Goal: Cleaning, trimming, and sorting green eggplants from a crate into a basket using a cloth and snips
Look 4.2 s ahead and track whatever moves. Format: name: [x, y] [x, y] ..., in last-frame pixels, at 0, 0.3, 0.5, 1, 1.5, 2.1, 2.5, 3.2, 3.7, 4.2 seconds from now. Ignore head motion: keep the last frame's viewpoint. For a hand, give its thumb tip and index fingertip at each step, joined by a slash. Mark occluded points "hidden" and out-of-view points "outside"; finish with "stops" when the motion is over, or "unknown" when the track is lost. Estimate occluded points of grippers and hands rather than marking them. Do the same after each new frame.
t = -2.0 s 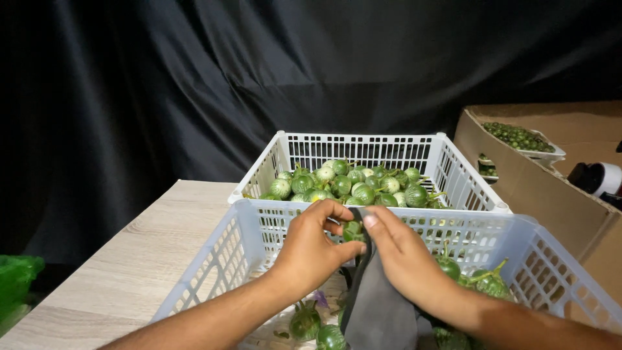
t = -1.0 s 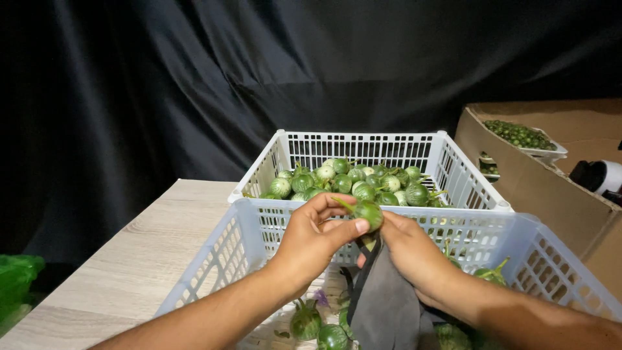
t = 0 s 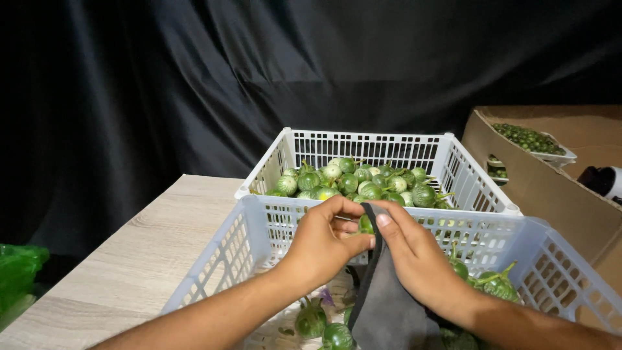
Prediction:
gray cloth with black trim: [389, 303] [399, 300] [403, 298] [395, 300] [396, 282] [390, 291] [391, 291] [399, 277] [389, 285] [394, 285]
small round green eggplant: [367, 224] [384, 237] [390, 238] [375, 229] [367, 219] [365, 220] [361, 224] [353, 221] [362, 227] [358, 223]
left hand: [375, 242]/[363, 218] [388, 256]/[380, 229] [388, 257]/[389, 222] [386, 248]/[378, 220] [374, 232]/[364, 207] [372, 228]/[358, 213] [369, 234]/[359, 217] [362, 235]/[345, 205] [366, 241]/[365, 219] [357, 238]/[354, 214]
right hand: [382, 217]/[365, 205] [390, 202]/[393, 229] [390, 202]/[382, 221] [391, 204]/[375, 205] [409, 189]/[395, 186] [381, 210]/[375, 197] [374, 216]/[361, 202] [401, 188]/[395, 181] [377, 213]/[370, 214] [380, 212]/[374, 208]

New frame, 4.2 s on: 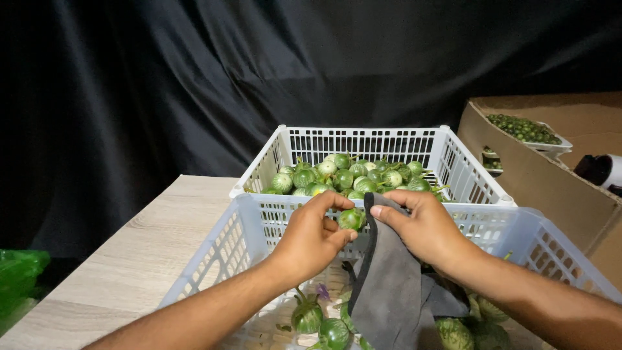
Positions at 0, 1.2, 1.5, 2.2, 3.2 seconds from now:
gray cloth with black trim: [389, 280] [392, 290] [390, 288] [391, 292] [382, 275]
small round green eggplant: [352, 220] [372, 220] [363, 215] [370, 217] [333, 179]
left hand: [352, 235]/[348, 210] [372, 232]/[371, 207] [364, 227]/[360, 203] [372, 231]/[370, 202] [347, 187]/[334, 172]
right hand: [374, 208]/[368, 204] [381, 199]/[373, 221] [381, 201]/[366, 209] [387, 193]/[356, 228] [325, 322]/[358, 326]

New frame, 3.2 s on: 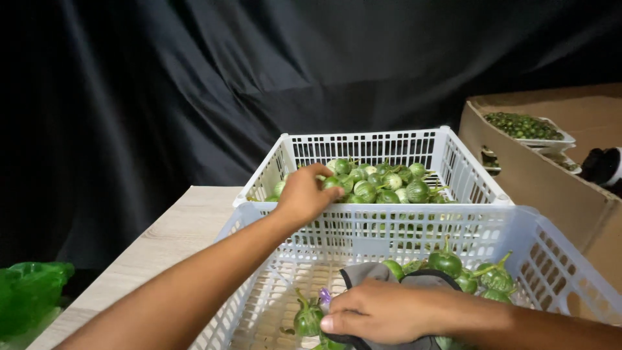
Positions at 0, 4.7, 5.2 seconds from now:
gray cloth with black trim: [379, 278] [397, 288] [384, 273]
small round green eggplant: [332, 186] [319, 195] [319, 195]
right hand: [324, 325]/[357, 328] [399, 288]/[375, 274] [339, 338]/[370, 332]

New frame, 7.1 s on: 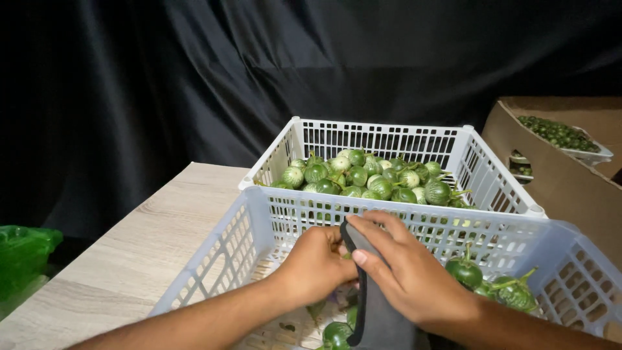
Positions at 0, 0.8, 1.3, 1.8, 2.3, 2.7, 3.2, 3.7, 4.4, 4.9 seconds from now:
gray cloth with black trim: [380, 306] [373, 315] [391, 305] [387, 317] [374, 315] [390, 311] [385, 308] [388, 310] [384, 312] [393, 302]
striped round green eggplant: [348, 253] [353, 249] [366, 258] [360, 262] [353, 246] [367, 260] [363, 235] [362, 252] [361, 245] [370, 237]
left hand: [362, 265]/[360, 263] [351, 270]/[350, 274] [363, 287]/[360, 290] [361, 293]/[355, 297] [358, 276]/[350, 285] [358, 283]/[360, 264] [346, 256]/[341, 230] [366, 233]/[359, 262] [368, 264]/[365, 233] [360, 248]/[363, 215]
right hand: [361, 253]/[350, 217] [352, 257]/[354, 228] [376, 220]/[393, 252] [365, 238]/[379, 263] [353, 253]/[354, 229] [371, 224]/[366, 241] [351, 242]/[372, 207] [370, 225]/[371, 249] [374, 220]/[359, 211] [386, 205]/[378, 208]

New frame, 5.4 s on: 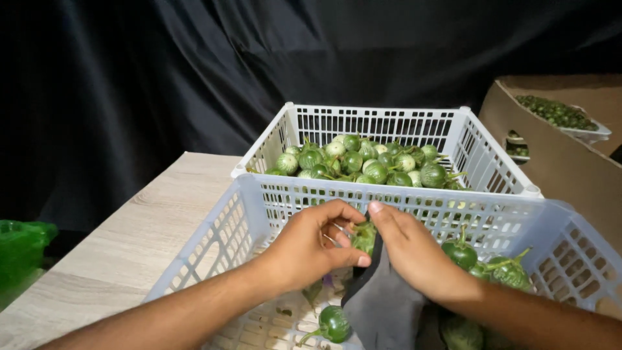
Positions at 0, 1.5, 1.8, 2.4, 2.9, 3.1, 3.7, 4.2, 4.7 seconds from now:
gray cloth with black trim: [383, 299] [400, 289] [394, 297] [389, 301] [397, 292] [409, 294] [381, 300] [394, 290] [385, 294]
striped round green eggplant: [363, 239] [371, 235] [369, 236] [364, 240] [372, 248] [385, 251] [361, 230] stops
left hand: [369, 263]/[362, 227] [360, 247]/[380, 216] [365, 261]/[374, 227] [366, 258]/[368, 221] [364, 270]/[379, 231] [385, 275]/[390, 232] [351, 256]/[365, 214] [367, 254]/[375, 217] [362, 255]/[376, 213]
right hand: [371, 204]/[354, 220] [378, 189]/[360, 208] [372, 196]/[353, 205] [363, 205]/[345, 218] [371, 196]/[356, 227] [372, 197]/[360, 228] [345, 235]/[346, 212] [379, 194]/[358, 223] [374, 198]/[377, 241]

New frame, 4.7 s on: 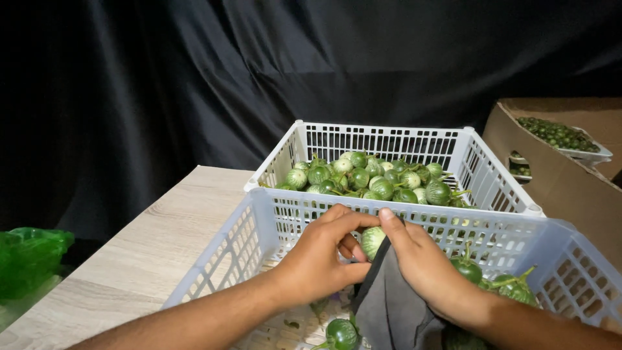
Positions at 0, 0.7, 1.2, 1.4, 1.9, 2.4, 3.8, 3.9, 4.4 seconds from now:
gray cloth with black trim: [392, 303] [383, 303] [375, 310] [381, 303] [408, 304] [384, 312] [386, 282] [386, 279] [383, 274]
striped round green eggplant: [373, 242] [360, 236] [363, 235] [367, 244] [387, 262] [363, 239] [318, 162] [320, 157] [316, 155]
left hand: [369, 265]/[384, 224] [362, 258]/[356, 226] [359, 257]/[357, 230] [367, 263]/[364, 247] [387, 282]/[385, 251] [361, 258]/[345, 254] [325, 172]/[304, 172] [324, 167]/[304, 166] [311, 153]/[303, 150]
right hand: [381, 210]/[384, 252] [373, 222]/[357, 239] [364, 243]/[359, 215] [382, 222]/[359, 223] [388, 208]/[371, 242] [368, 236]/[371, 224] [338, 331]/[361, 318] [338, 329]/[359, 318] [344, 324]/[367, 318]

